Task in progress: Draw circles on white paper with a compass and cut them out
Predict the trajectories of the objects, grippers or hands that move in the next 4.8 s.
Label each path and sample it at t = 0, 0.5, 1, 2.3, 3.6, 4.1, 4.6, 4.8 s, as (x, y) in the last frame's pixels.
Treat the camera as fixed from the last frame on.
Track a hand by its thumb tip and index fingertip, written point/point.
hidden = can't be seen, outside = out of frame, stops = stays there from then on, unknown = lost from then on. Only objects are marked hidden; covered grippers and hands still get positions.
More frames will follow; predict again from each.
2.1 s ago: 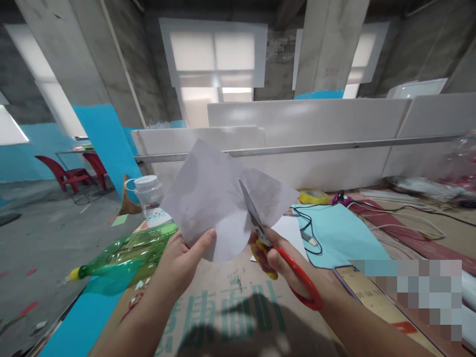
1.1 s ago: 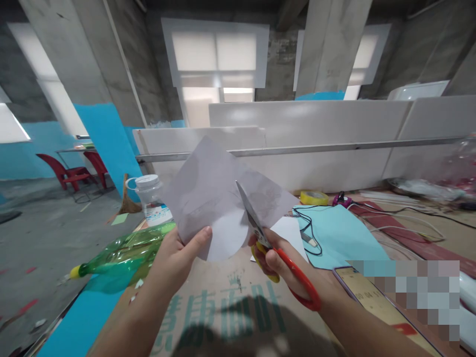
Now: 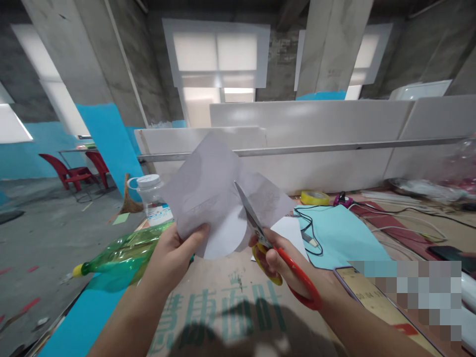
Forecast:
white paper sheet with drawn circle: (219, 198) (219, 198) (218, 198) (218, 200) (213, 198) (213, 197) (223, 207) (223, 208)
left hand: (208, 222)/(210, 218) (206, 221)/(209, 217) (206, 221)/(208, 214) (202, 218)/(204, 208) (194, 214)/(195, 204) (191, 211)/(192, 204) (198, 218)/(201, 213) (200, 220)/(202, 215)
right hand: (269, 251)/(252, 250) (269, 251)/(252, 250) (268, 251)/(252, 250) (265, 253)/(251, 251) (259, 257)/(248, 252) (259, 257)/(247, 253) (275, 256)/(250, 256) (271, 258)/(254, 266)

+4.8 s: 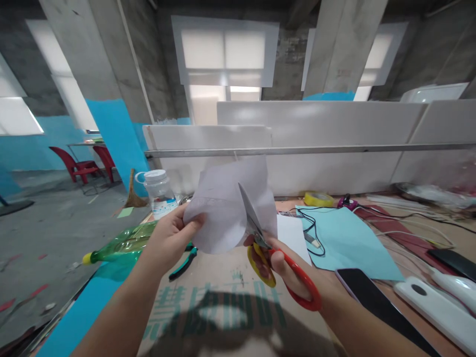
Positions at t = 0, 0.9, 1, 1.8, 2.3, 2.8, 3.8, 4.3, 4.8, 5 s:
left hand: (206, 214)/(208, 210) (212, 217)/(214, 212) (212, 217)/(213, 212) (211, 216)/(211, 212) (208, 216)/(209, 210) (207, 215)/(208, 210) (203, 213)/(204, 205) stops
right hand: (276, 253)/(258, 262) (275, 249)/(260, 255) (274, 248)/(259, 255) (274, 250)/(257, 250) (272, 250)/(255, 252) (270, 252)/(252, 250) (268, 253)/(251, 250) (266, 253)/(251, 251) (264, 254)/(252, 251) (264, 253)/(250, 255)

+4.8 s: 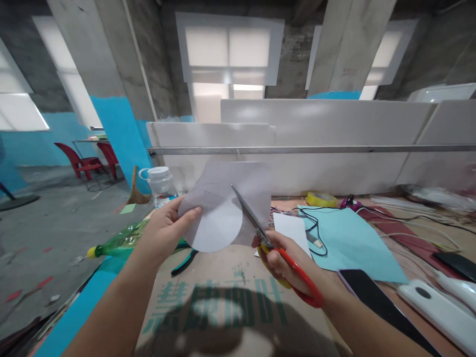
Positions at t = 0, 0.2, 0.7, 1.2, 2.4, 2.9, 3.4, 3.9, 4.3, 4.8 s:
white paper sheet with drawn circle: (225, 203) (225, 204) (195, 191) (209, 198) (214, 202) (203, 190) (208, 193) (228, 205) (234, 215) (233, 216)
scissors with red and yellow handles: (270, 247) (269, 248) (273, 250) (282, 233) (283, 235) (274, 247) stops
left hand: (203, 208)/(205, 199) (206, 207)/(206, 200) (180, 192)/(178, 187) (196, 202)/(193, 197) (201, 205)/(197, 199) (186, 194)/(183, 188) (189, 195)/(184, 186) (211, 210)/(209, 203) (213, 222)/(213, 208) (212, 222)/(214, 210)
right hand: (268, 252)/(254, 249) (268, 251)/(253, 253) (278, 254)/(258, 257) (284, 226)/(263, 229) (276, 232)/(264, 234) (274, 254)/(255, 251) (272, 243)/(256, 253) (273, 244)/(256, 253) (272, 251)/(261, 258) unknown

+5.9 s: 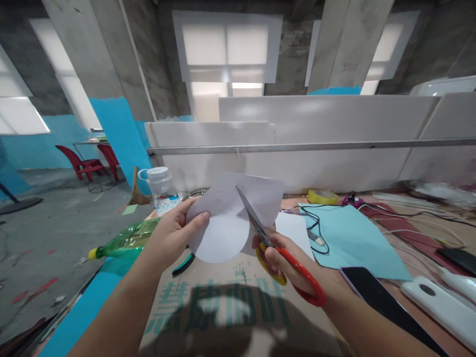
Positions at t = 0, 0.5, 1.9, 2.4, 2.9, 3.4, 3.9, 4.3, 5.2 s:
white paper sheet with drawn circle: (231, 214) (230, 214) (229, 214) (242, 208) (231, 206) stops
left hand: (212, 212)/(212, 201) (213, 213)/(213, 201) (202, 204)/(206, 194) (246, 241)/(249, 229) (232, 221)/(233, 229) (233, 226)/(232, 240) (234, 227)/(233, 243) (234, 227)/(232, 243) (232, 226)/(228, 238)
right hand: (264, 248)/(257, 253) (265, 247)/(256, 251) (263, 248)/(256, 251) (264, 248)/(259, 251) (272, 245)/(255, 248) (273, 243)/(260, 249) stops

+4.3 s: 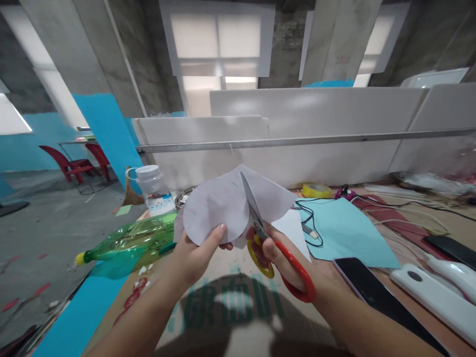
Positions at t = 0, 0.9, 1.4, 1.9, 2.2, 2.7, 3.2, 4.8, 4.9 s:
white paper sheet with drawn circle: (226, 206) (224, 207) (222, 206) (221, 206) (220, 206) (219, 205) (217, 205) (212, 203) (211, 202)
left hand: (226, 225)/(225, 241) (224, 224)/(221, 236) (222, 223)/(220, 232) (220, 221)/(218, 230) (217, 220)/(217, 230) (215, 219)/(215, 231) (213, 218)/(212, 224) (205, 213)/(206, 215) (204, 213)/(206, 213)

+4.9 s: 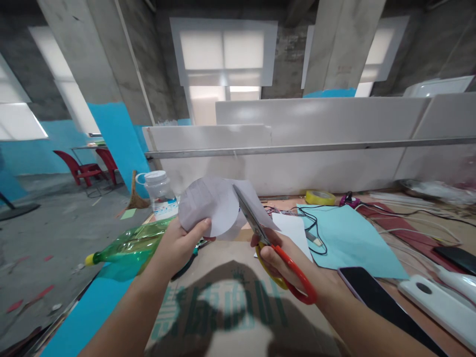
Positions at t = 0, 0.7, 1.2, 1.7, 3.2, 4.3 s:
white paper sheet with drawn circle: (216, 207) (217, 216) (219, 222) (218, 221) (216, 219) (213, 217)
left hand: (210, 218)/(211, 218) (210, 231)/(208, 243) (215, 234)/(213, 244) (216, 236)/(212, 246) (214, 232)/(213, 240) (208, 229)/(207, 239)
right hand: (259, 246)/(255, 247) (272, 246)/(250, 249) (269, 247)/(250, 244) (264, 245)/(252, 243) (261, 246)/(253, 244) (257, 247)/(254, 246)

